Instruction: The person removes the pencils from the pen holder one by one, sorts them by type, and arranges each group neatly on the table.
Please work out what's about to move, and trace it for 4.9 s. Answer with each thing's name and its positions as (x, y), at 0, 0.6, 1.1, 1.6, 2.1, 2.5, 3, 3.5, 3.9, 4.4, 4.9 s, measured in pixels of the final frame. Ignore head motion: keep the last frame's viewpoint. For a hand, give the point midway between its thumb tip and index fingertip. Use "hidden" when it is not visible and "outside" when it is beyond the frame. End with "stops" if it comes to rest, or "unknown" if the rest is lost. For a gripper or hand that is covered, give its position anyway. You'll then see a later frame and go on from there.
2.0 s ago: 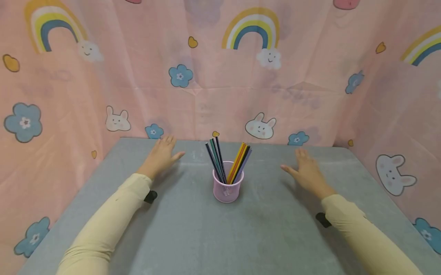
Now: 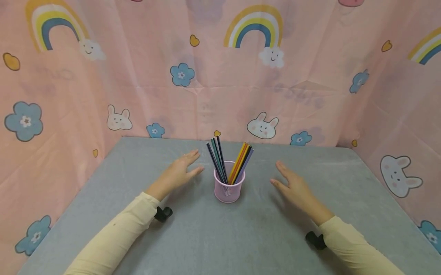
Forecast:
purple pencil: (241, 170) (241, 170) (241, 170) (241, 170) (241, 170) (241, 170) (242, 170) (242, 169) (250, 162) (265, 149) (269, 158)
left hand: (209, 160) (215, 165) (218, 167) (221, 168) stops
right hand: (278, 171) (270, 176) (263, 174) (258, 173) (256, 170) (254, 165) (253, 163) (252, 161) (262, 152) (277, 139) (277, 144)

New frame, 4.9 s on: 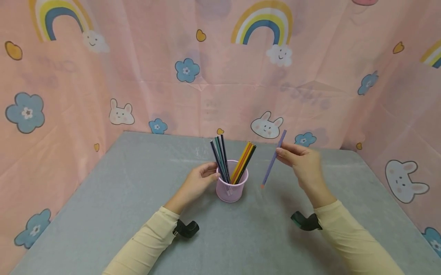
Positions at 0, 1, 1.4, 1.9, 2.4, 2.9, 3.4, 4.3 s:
purple pencil: (274, 159) (264, 179) (262, 183) (261, 187) stops
right hand: (283, 145) (270, 163) (267, 167) (266, 171) (264, 174) (264, 174) (262, 166) (258, 161)

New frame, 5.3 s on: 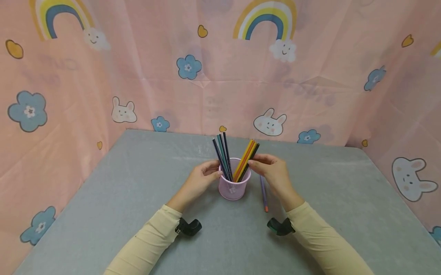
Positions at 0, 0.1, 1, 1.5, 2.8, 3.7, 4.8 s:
black pencil: (247, 164) (248, 163) (256, 152) (264, 146) (280, 155) (280, 167) (279, 180)
right hand: (256, 158) (257, 158) (266, 145) (273, 139) (287, 144) (288, 153) (282, 165)

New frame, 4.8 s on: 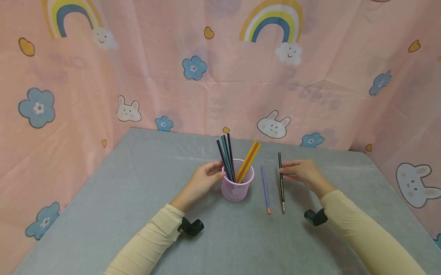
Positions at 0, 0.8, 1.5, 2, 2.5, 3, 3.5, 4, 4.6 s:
black pencil: (282, 182) (280, 187) (278, 188) stops
right hand: (285, 167) (283, 174) (282, 175) (280, 177) (278, 165) (269, 161) (264, 159) (260, 159) (258, 156)

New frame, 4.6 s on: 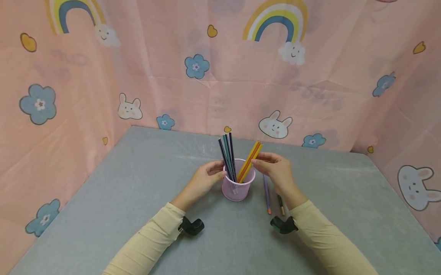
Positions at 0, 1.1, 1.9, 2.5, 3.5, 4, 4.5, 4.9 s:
yellow pencil with blue tip: (250, 164) (264, 153) (288, 149) (300, 155) (298, 177) (295, 183) (292, 188) (291, 189)
right hand: (259, 156) (275, 145) (299, 140) (307, 145) (303, 162) (297, 169) (295, 174) (292, 176)

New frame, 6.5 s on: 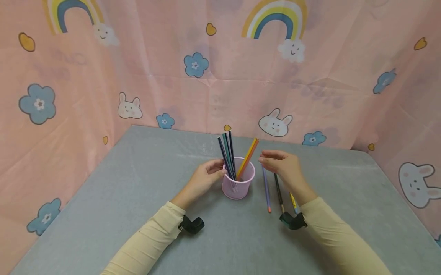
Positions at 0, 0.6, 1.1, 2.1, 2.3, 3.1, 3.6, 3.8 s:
orange pencil: (247, 161) (247, 161) (248, 160) (262, 150) (270, 147) (292, 158) (301, 168) (303, 171)
right hand: (267, 155) (259, 151) (259, 150) (274, 138) (282, 134) (301, 143) (306, 151) (307, 152)

